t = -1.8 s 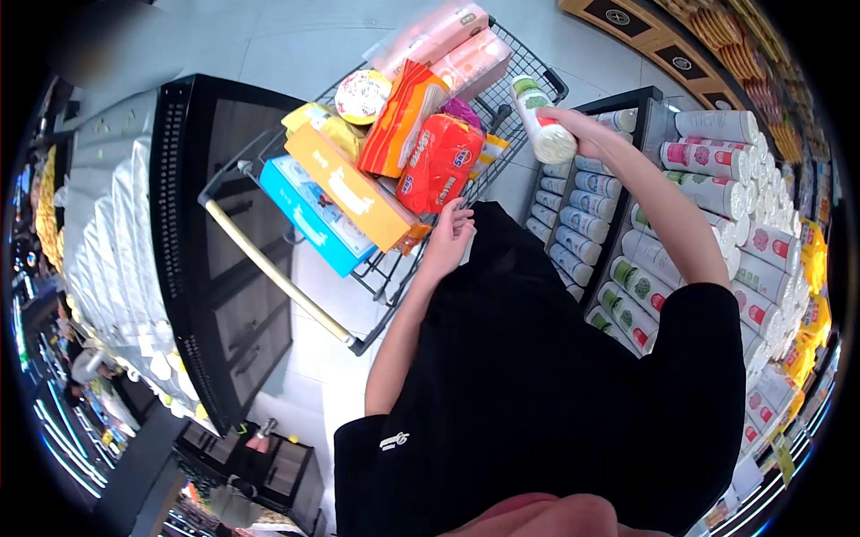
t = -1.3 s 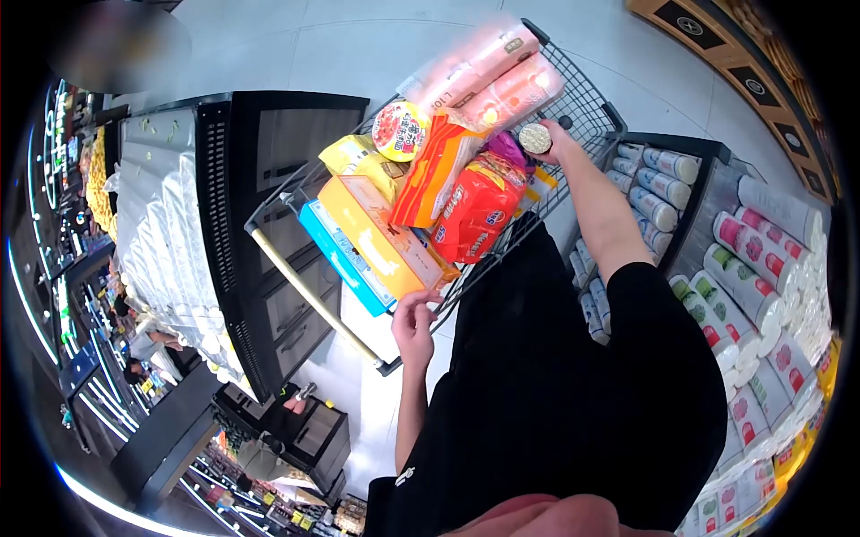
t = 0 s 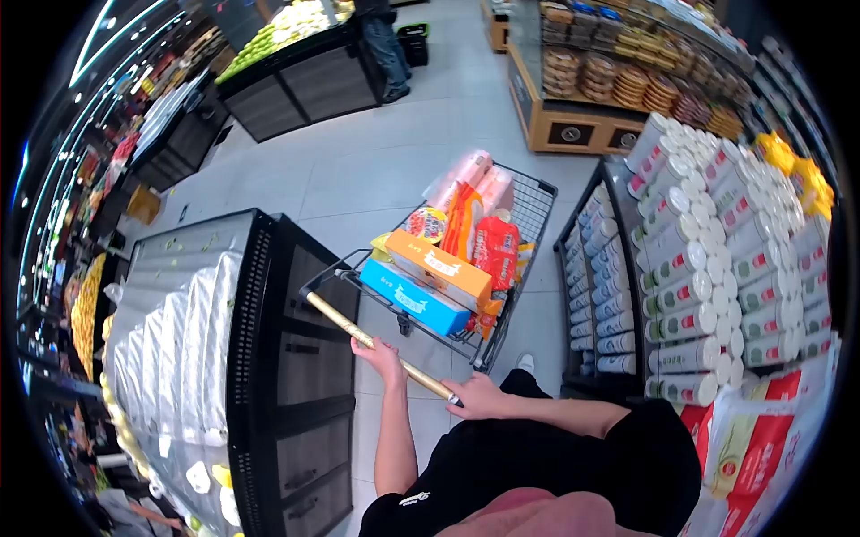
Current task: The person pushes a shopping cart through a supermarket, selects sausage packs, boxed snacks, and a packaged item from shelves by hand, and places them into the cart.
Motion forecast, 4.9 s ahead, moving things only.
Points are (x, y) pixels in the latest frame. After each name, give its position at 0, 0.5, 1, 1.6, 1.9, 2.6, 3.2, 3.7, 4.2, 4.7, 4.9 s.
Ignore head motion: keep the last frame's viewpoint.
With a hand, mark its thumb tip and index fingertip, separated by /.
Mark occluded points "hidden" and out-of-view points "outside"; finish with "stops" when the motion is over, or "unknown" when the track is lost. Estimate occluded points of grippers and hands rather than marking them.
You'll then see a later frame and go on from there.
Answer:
wire shopping cart with gold handle: (446, 266) (460, 217) (491, 166) (489, 119) (502, 97) (556, 77) (585, 64) (621, 74) (652, 84) (666, 76) (665, 87)
left hand: (376, 338)/(356, 336) (389, 273)/(363, 268) (405, 210)/(386, 205) (420, 148)/(406, 142) (442, 110)/(429, 104) (502, 73)/(493, 68) (555, 66)/(545, 64) (593, 71)/(587, 74) (621, 77)/(619, 80) (648, 60)/(644, 66) (654, 72)/(655, 79)
right hand: (451, 408)/(443, 383) (454, 337)/(455, 324) (462, 266)/(465, 260) (445, 190)/(451, 185) (457, 151)/(462, 149) (519, 100)/(520, 100) (573, 89)/(571, 91) (614, 94)/(614, 96) (645, 98)/(645, 99) (720, 77)/(724, 80) (754, 104)/(763, 109)

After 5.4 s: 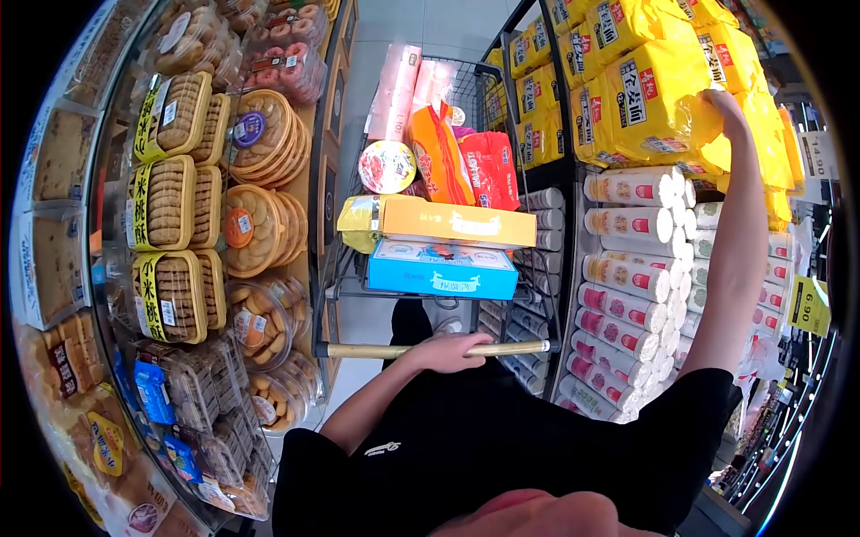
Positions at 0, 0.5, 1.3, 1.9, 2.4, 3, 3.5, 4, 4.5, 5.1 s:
yellow bag of whole wheat noodles: (654, 97) (671, 91) (503, 80) (471, 57) (445, 75) (456, 75) (467, 80) (509, 72) (491, 92) (488, 89)
left hand: (485, 362)/(490, 340) (473, 371)/(484, 349) (451, 265)/(449, 230) (444, 264)/(446, 228) (442, 263)/(443, 225) (440, 293)/(446, 285) (454, 360)/(451, 346) (451, 361)/(439, 352) (450, 358)/(436, 353) (454, 364)/(443, 354)
right hand: (701, 90)/(700, 96) (712, 57)/(718, 77) (534, 21)/(539, 31) (478, 27)/(475, 34) (442, 55)/(443, 63) (470, 66)/(477, 66) (494, 78)/(494, 80) (516, 49)/(517, 55) (512, 76)/(517, 77) (501, 79)/(507, 75)

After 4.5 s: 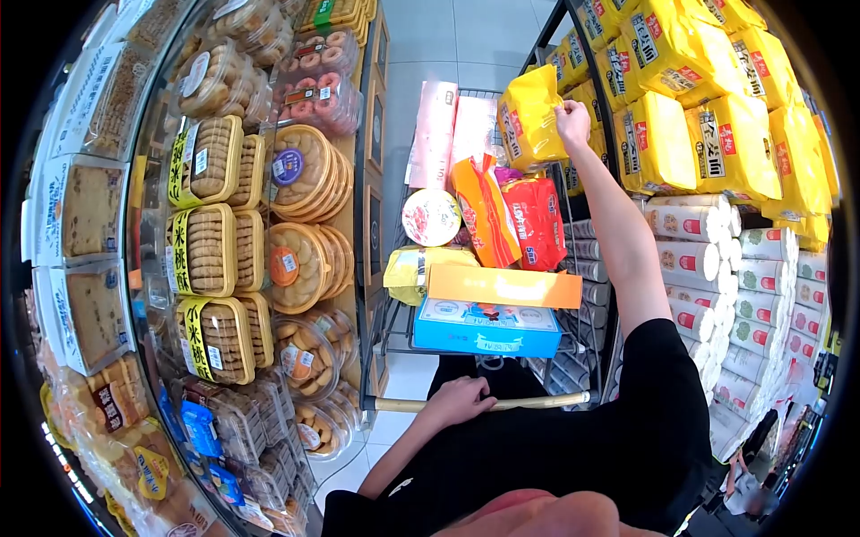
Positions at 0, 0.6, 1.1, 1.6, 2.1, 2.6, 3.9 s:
wire shopping cart with gold handle: (484, 268) (486, 267) (492, 269) (501, 309) (482, 355) (482, 350) (510, 226)
yellow bag of whole wheat noodles: (532, 119) (529, 115) (511, 132) stops
left hand: (494, 401)/(481, 395) (498, 407)/(488, 396) (500, 423)/(482, 409) (499, 440)/(480, 430) (432, 475)/(422, 467) (416, 471)/(412, 466) (459, 379)/(453, 381)
right hand: (553, 107)/(558, 107) (542, 110)/(547, 104) (596, 289)/(590, 276) (547, 427)/(551, 419) (533, 463)/(535, 458) (533, 459)/(535, 455) (591, 352)/(590, 345)

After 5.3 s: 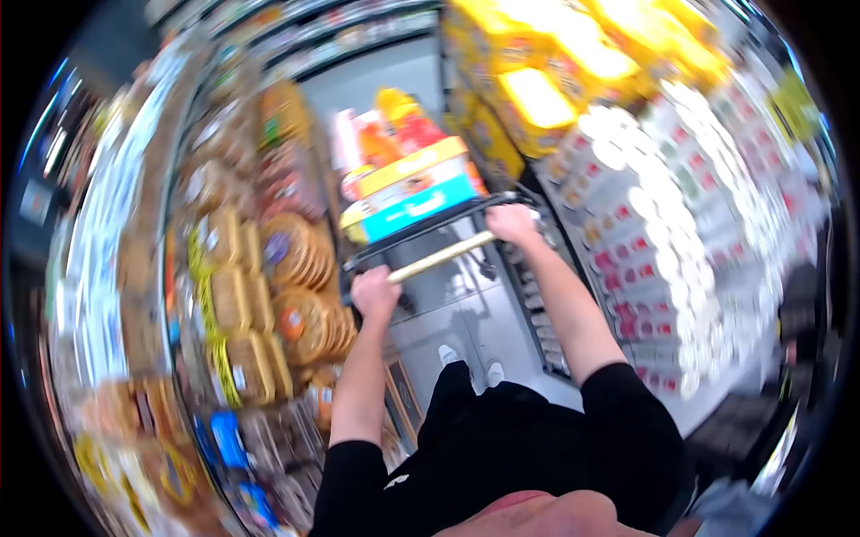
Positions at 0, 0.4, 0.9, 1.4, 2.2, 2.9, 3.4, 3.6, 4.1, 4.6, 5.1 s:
wire shopping cart with gold handle: (410, 181) (421, 173) (453, 207) (487, 274) (500, 396) (539, 478) (530, 521) (520, 536) outside outside outside
left hand: (391, 282)/(387, 281) (390, 265)/(385, 269) (415, 308)/(410, 312) (429, 382)/(426, 383) (471, 477)/(463, 476) outside/(485, 531) outside outside outside outside outside
right hand: (490, 218)/(494, 221) (489, 208)/(493, 216) (517, 253)/(520, 259) (540, 329)/(542, 335) (565, 425)/(567, 423) (582, 494)/(582, 495) (576, 529)/(575, 529) outside outside outside outside

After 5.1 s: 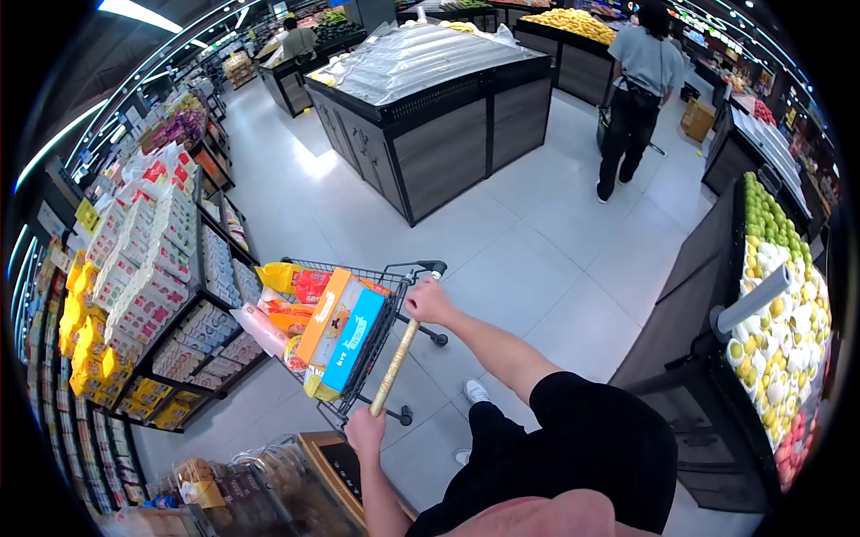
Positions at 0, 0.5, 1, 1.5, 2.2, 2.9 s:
wire shopping cart with gold handle: (331, 326) (370, 302) (393, 251) (384, 209) (337, 161) (312, 135)
left hand: (383, 409)/(374, 411) (377, 410)/(369, 412) (383, 359)/(374, 361) (373, 303)/(365, 305) (323, 226)/(319, 227) (301, 181)/(299, 181)
right hand: (409, 303)/(416, 304) (480, 319)/(480, 315) (485, 282)/(487, 277) (468, 233)/(468, 231) (403, 174)/(403, 174) (365, 137)/(366, 139)

